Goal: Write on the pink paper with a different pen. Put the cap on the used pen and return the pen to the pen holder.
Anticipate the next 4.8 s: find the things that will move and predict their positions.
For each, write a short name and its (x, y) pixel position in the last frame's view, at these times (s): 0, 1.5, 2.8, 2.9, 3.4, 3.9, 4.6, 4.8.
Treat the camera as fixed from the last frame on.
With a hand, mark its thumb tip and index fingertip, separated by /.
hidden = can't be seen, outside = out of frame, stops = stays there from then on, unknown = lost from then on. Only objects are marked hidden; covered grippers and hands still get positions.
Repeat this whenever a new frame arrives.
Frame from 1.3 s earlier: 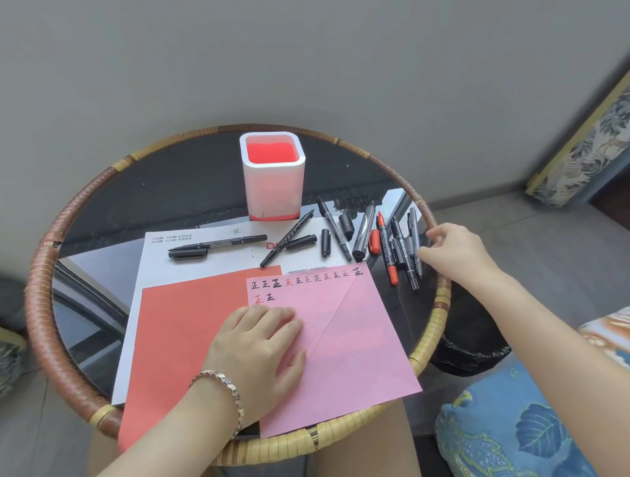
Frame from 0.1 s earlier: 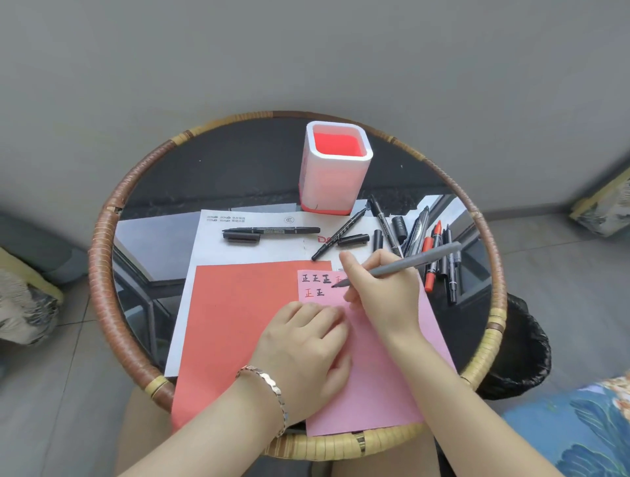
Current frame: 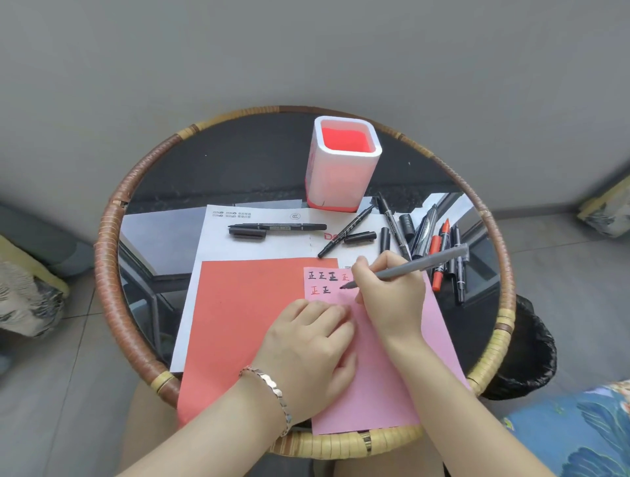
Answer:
gray pen: (406, 269) (402, 268) (415, 273) (427, 276) (504, 259) (519, 267) (510, 256) (502, 256)
small gray pen cap: hidden hidden hidden hidden (469, 251) (478, 245) (367, 247) (378, 255)
left hand: (349, 349)/(346, 332) (349, 349)/(343, 336) (348, 344)/(344, 337) (348, 338)/(343, 337) (401, 302)/(391, 310) (431, 258)/(438, 247) (365, 251)/(379, 246) (375, 259)/(390, 254)
right hand: (358, 258)/(369, 285) (359, 267)/(372, 286) (361, 245)/(369, 268) (369, 248)/(377, 261) (468, 268)/(476, 249) (459, 259)/(485, 243) (499, 214)/(446, 246) (493, 213)/(437, 249)

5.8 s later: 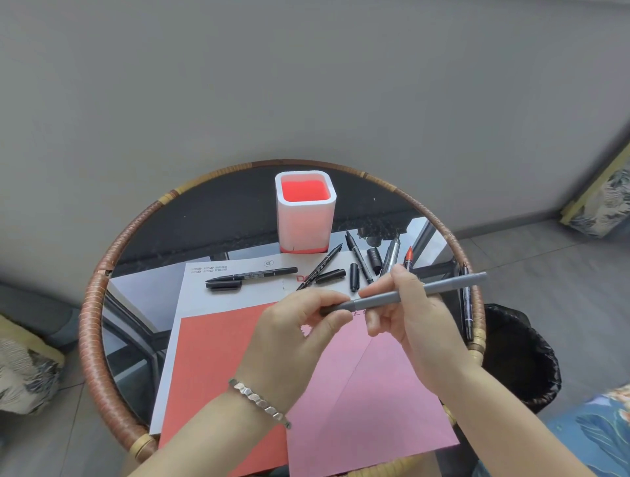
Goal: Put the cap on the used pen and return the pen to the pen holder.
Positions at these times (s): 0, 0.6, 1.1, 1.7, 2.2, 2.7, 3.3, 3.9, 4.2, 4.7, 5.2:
gray pen: (413, 292) (364, 255) (326, 186) (330, 188) stops
small gray pen cap: (333, 310) (301, 267) hidden hidden hidden hidden hidden hidden hidden hidden hidden
black pen: (466, 305) (466, 305) (466, 288) (466, 279) (482, 283) (415, 279) (381, 297) (369, 293) (355, 265) (297, 182) (292, 196)
black pen cap: hidden hidden hidden (417, 285) (423, 261) (296, 274) (312, 265) (336, 278) (320, 240) hidden hidden
red marker: (408, 258) (408, 258) (408, 258) (408, 258) (408, 258) (408, 258) (408, 258) (408, 258) (408, 258) (470, 300) (469, 293)
left hand: (360, 314)/(372, 308) (316, 266)/(326, 264) (300, 273)/(312, 273) (426, 288)/(432, 262) (443, 267)/(433, 233) (303, 267)/(309, 255) (307, 252)/(306, 251) (334, 269)/(335, 266) (321, 226)/(326, 216) (298, 181)/(302, 168) (407, 264)/(401, 263)
right hand: (386, 264)/(359, 300) (379, 236)/(371, 253) (318, 186)/(319, 185) (458, 282)/(464, 270) (471, 286)/(470, 271) (402, 284)/(397, 270) (371, 305)/(361, 291) (360, 298)/(351, 286) (351, 287)/(345, 272) (454, 290)/(459, 270) (458, 293)/(462, 273)

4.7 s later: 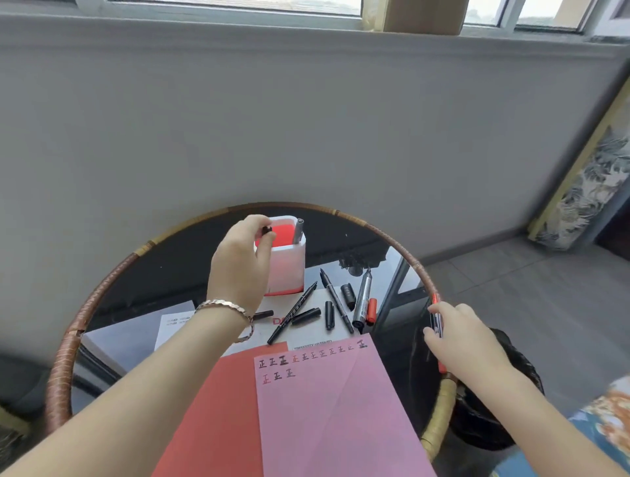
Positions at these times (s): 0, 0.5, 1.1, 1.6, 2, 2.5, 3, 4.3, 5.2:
black pen: (266, 231) (261, 244) stops
red marker: (438, 329) (437, 323) (428, 304) (360, 327) (359, 339) (356, 355) (339, 346) (289, 238) (289, 238)
red marker cap: (371, 311) (365, 303) (359, 294) (290, 313) (292, 320) (310, 349) (301, 340) hidden hidden
whiteboard marker: (362, 300) (362, 300) (362, 300) (362, 300) (362, 300) (362, 300) (362, 300) (421, 309) (403, 314)
thick black marker cap: (348, 296) (348, 296) (348, 296) (348, 296) (348, 296) (348, 296) (348, 296) (352, 291) (304, 305)
left hand: (266, 230)/(269, 218) (378, 298)/(372, 298) (360, 287)/(373, 283) (287, 300)/(299, 306) (292, 307)/(303, 312) (322, 340)/(329, 347) (320, 340)/(324, 333) (357, 291)/(348, 282) (317, 304)/(320, 293)
right hand: (424, 321)/(427, 300) (428, 323)/(430, 303) (430, 317)/(420, 293) (356, 336)/(352, 324) (357, 351)/(348, 336) (353, 364)/(343, 349) (345, 362)/(340, 347) (431, 316)/(423, 300) (413, 317)/(410, 317)

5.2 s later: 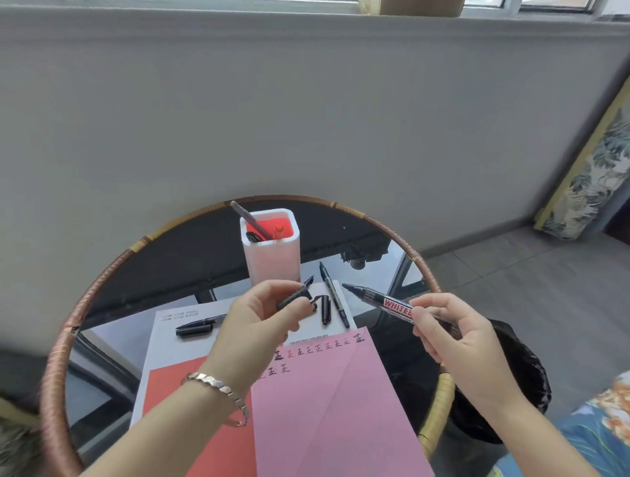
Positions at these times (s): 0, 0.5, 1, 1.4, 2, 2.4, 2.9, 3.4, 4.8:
whiteboard marker: (399, 308) (351, 332) (339, 353) (333, 347) (209, 186) (246, 218) (259, 221) stops
thick black marker cap: (294, 300) (285, 319) (299, 348) (301, 345) (209, 187) hidden hidden hidden hidden
slim black and gray pen: (334, 294) (334, 294) (334, 294) (334, 294) (334, 294) (329, 287) (378, 287) (363, 283) (327, 335)
black pen cap: (326, 310) (326, 310) (326, 310) (326, 310) (326, 310) (326, 310) (328, 304) (297, 288) (297, 334)
left hand: (309, 299)/(312, 288) (292, 322)/(296, 310) (319, 349)/(319, 351) (319, 357)/(316, 351) (233, 181)/(221, 178) (263, 218)/(249, 194) (339, 296)/(323, 292) (297, 289)/(302, 283) (314, 336)/(321, 334)
right hand: (409, 310)/(405, 311) (371, 325)/(369, 323) (344, 366)/(353, 333) (350, 358)/(354, 337) (341, 290)/(343, 275) (343, 300)/(346, 278) (385, 309)/(381, 292) (390, 303)/(377, 293) (350, 340)/(336, 336)

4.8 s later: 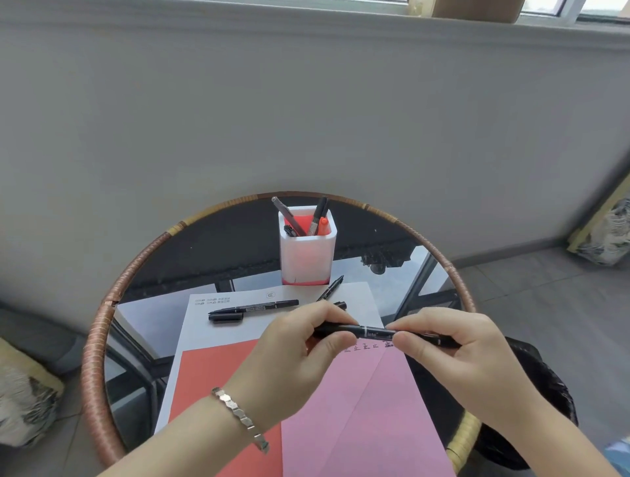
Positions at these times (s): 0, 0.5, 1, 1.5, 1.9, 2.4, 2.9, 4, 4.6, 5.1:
slim black and gray pen: (384, 334) (311, 286) (279, 203) hidden hidden hidden hidden hidden hidden hidden
black pen cap: (338, 330) (277, 285) hidden hidden hidden hidden hidden hidden hidden hidden
black pen with white lettering: (330, 289) (330, 289) (330, 289) (334, 292) (342, 286) (351, 317) (357, 325) (367, 184) (319, 223) (319, 223)
black pen cap with clip: (340, 306) (340, 306) (332, 309) (390, 303) (412, 310) (423, 274) (414, 278) (401, 176) hidden hidden
black twin-tip marker: (254, 308) (254, 308) (254, 308) (254, 308) (254, 308) (254, 308) (254, 308) (254, 308) (246, 307) (287, 292)
left hand: (356, 335)/(364, 334) (303, 283)/(302, 283) (294, 205)/(291, 207) (320, 348)/(315, 331) (326, 308)/(329, 308) (348, 328)/(356, 326) (355, 337)/(367, 335) (233, 299)/(239, 286) (226, 314)/(229, 305) (234, 310)/(233, 300)
right hand: (396, 343)/(380, 337) (346, 319)/(347, 294) (341, 303)/(328, 292) (388, 314)/(382, 285) (405, 321)/(404, 294) (413, 278)/(431, 252) (406, 281)/(423, 255) (390, 171)/(421, 162) (277, 304)/(268, 297) (314, 293)/(300, 285)

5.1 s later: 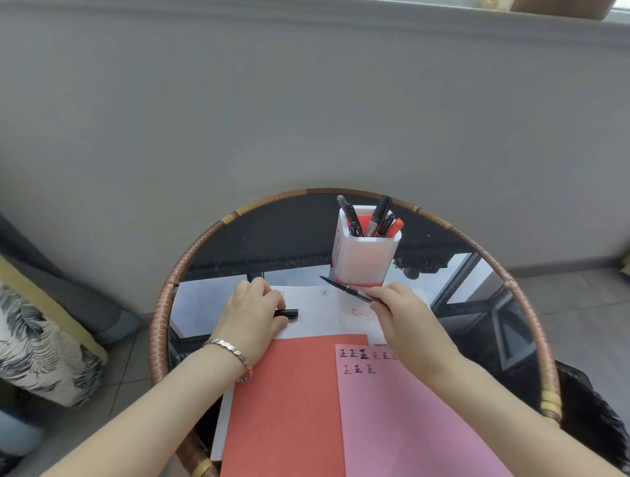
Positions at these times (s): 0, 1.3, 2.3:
black twin-tip marker: (356, 293) (419, 334) (463, 178)
black marker cap with clip: (285, 314) (371, 327) (473, 144)
left hand: (290, 304)/(287, 294) (377, 330)/(394, 328) (325, 277)/(333, 282)
right hand: (375, 295)/(359, 286) (414, 338)/(399, 320) (438, 174)/(447, 160)

